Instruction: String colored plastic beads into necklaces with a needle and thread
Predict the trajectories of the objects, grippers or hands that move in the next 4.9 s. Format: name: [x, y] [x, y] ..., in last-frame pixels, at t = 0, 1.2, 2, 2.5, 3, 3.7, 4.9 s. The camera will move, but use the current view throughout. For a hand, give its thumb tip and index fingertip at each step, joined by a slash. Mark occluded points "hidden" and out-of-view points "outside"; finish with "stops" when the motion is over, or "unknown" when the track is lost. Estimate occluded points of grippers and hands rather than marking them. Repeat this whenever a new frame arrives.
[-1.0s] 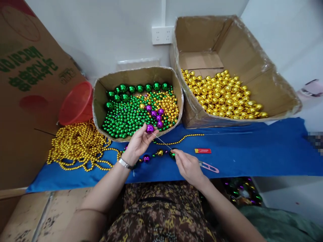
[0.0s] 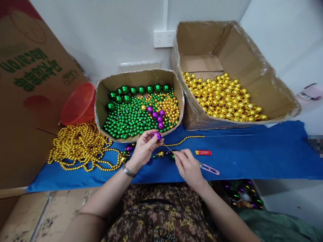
long threading needle: [167, 147] [166, 143] [164, 141] [164, 141] [166, 140] [161, 140] [168, 146]
medium purple bead: [158, 136] [171, 150] [171, 149] [171, 150] [173, 148] [168, 149] [171, 151]
small green bead: hidden hidden [154, 128] [154, 131] [167, 140] [163, 142] [166, 143]
medium gold bead: [143, 108] [143, 108] [143, 108] [143, 108] [147, 114] [152, 124] [163, 137]
left hand: [157, 136]/[156, 131] [148, 125]/[149, 126] [154, 125]/[157, 127] [154, 126]/[159, 128] [147, 108]/[147, 102] [150, 122]/[152, 121] [163, 138]/[160, 132]

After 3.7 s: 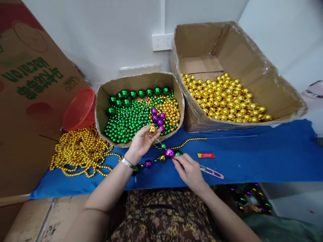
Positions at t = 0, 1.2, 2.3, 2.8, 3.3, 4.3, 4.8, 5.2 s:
long threading needle: [162, 145] [170, 150] [170, 146] [167, 147] [166, 148] [172, 148] [186, 156] [199, 162]
medium purple bead: [170, 153] [173, 155] [175, 156] [171, 155] [172, 157] [182, 156] [191, 163] [190, 164]
small green bead: [164, 146] [167, 148] [172, 148] [168, 148] [167, 149] [175, 150] hidden hidden
medium gold bead: [152, 128] [163, 142] [167, 142] [163, 142] [162, 144] [169, 145] [188, 159] [196, 168]
small purple bead: hidden hidden hidden hidden [136, 117] [160, 137] hidden hidden
left hand: [150, 127]/[152, 125] [164, 143]/[160, 136] [126, 113]/[128, 112] [126, 116]/[129, 113] [136, 116]/[138, 114] [163, 139]/[162, 133] [187, 155]/[186, 154] [204, 149]/[203, 149]
right hand: [175, 160]/[172, 158] [178, 161]/[176, 162] [179, 160]/[180, 152] [176, 158]/[176, 152] [176, 161]/[176, 154] [190, 161]/[189, 152] [193, 165]/[192, 157] [199, 161]/[193, 154]

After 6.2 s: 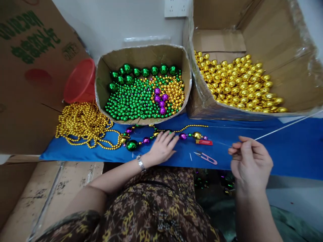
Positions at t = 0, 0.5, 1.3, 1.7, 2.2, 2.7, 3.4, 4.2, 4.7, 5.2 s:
long threading needle: [280, 128] [264, 128] [255, 130] [265, 134] [251, 125] [225, 123] [186, 130] [192, 129] [206, 129] [179, 130]
multicolored bead necklace strand: [147, 141] [144, 144] [139, 137] [131, 138] [123, 143] [128, 137] [135, 143] stops
medium purple bead: [183, 136] [170, 150] [165, 143] [154, 143] [151, 141] stops
small green bead: [190, 135] [176, 148] [173, 143] [160, 143] [157, 142] stops
medium gold bead: [197, 136] [183, 147] [180, 143] [166, 143] [163, 142] [161, 143] stops
small purple bead: [205, 138] [192, 147] [188, 144] [174, 143] [169, 143] stops
left hand: [175, 151]/[178, 137] [128, 137]/[133, 134] [155, 141]/[160, 138] [146, 143]/[152, 139] [145, 146]/[146, 137] [137, 138]/[133, 137] [172, 103]/[171, 92] [151, 94]/[147, 91] [129, 80]/[130, 78] [136, 70]/[133, 69]
right hand: [244, 139]/[241, 137] [237, 138]/[231, 136] [232, 138]/[228, 137] [242, 136]/[237, 136] [229, 132]/[226, 131] [205, 137]/[204, 133] [185, 145]/[182, 139] [189, 142]/[186, 137] [201, 143]/[198, 137] [181, 143]/[177, 137]

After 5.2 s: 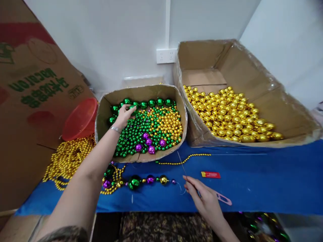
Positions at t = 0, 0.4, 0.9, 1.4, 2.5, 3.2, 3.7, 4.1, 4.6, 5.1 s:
long threading needle: [183, 168] [168, 164] [161, 171] [161, 175] [173, 165] [177, 163] [173, 165] [176, 176] [176, 169] [174, 169]
large green bead: hidden [144, 146] [137, 157] [145, 168] [179, 176] [184, 175] [180, 175] [180, 184] [180, 190] [179, 192]
small gold bead: hidden hidden hidden hidden hidden [169, 147] [166, 156] [177, 178] [184, 188] hidden
left hand: [137, 108]/[134, 106] [140, 141]/[147, 136] [132, 145]/[141, 152] [150, 167]/[151, 156] [170, 139]/[173, 141] [168, 146]/[170, 143] [167, 156]/[168, 152] [178, 173]/[178, 174] [164, 161]/[167, 159] [146, 147]/[146, 142]
right hand: [188, 185]/[183, 177] [177, 181]/[171, 174] [171, 184]/[165, 179] [171, 184]/[165, 179] [187, 188]/[182, 185] [190, 187]/[185, 184] [188, 187]/[183, 183] [191, 185]/[188, 182] [186, 181]/[182, 180] [185, 184]/[179, 180]

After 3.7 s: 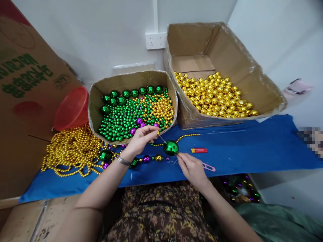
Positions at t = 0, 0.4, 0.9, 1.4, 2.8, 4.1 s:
long threading needle: [166, 142] [168, 152] [167, 144] [166, 145] [166, 150] [161, 143]
large green bead: [171, 148] [173, 156] [173, 159] stops
small gold bead: [158, 132] [169, 152] [175, 158] hidden hidden hidden
medium purple bead: hidden hidden hidden [140, 129] [155, 141] [168, 149]
left hand: [158, 132]/[160, 129] [170, 147]/[170, 149] [157, 136]/[159, 135] [140, 128]/[140, 124] [155, 138]/[156, 136] [149, 135]/[150, 130]

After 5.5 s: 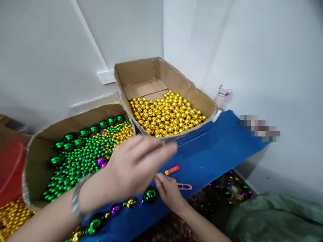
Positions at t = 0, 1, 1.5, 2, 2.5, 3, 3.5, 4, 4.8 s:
long threading needle: hidden [140, 170] [138, 171] [139, 172] [142, 170] [135, 174] [123, 178] [120, 181] [119, 188]
medium purple bead: hidden [150, 177] [148, 179] [148, 179] [150, 177] [143, 181] [132, 184] [129, 186] [127, 192]
small green bead: hidden [143, 172] [142, 173] [141, 174] [145, 172] [137, 176] [125, 179] [122, 181] [119, 188]
medium gold bead: hidden hidden hidden [171, 133] [169, 121] [99, 161] [94, 176] [95, 186] [98, 183]
left hand: [156, 164]/[171, 152] [155, 140]/[162, 141] unknown
right hand: [157, 177]/[154, 182] [158, 179]/[156, 186] [156, 182]/[154, 188] [155, 182]/[154, 188] [158, 182]/[154, 185] [150, 187]/[147, 188] [138, 188]/[136, 187] [136, 191]/[133, 189] [135, 196]/[132, 193]

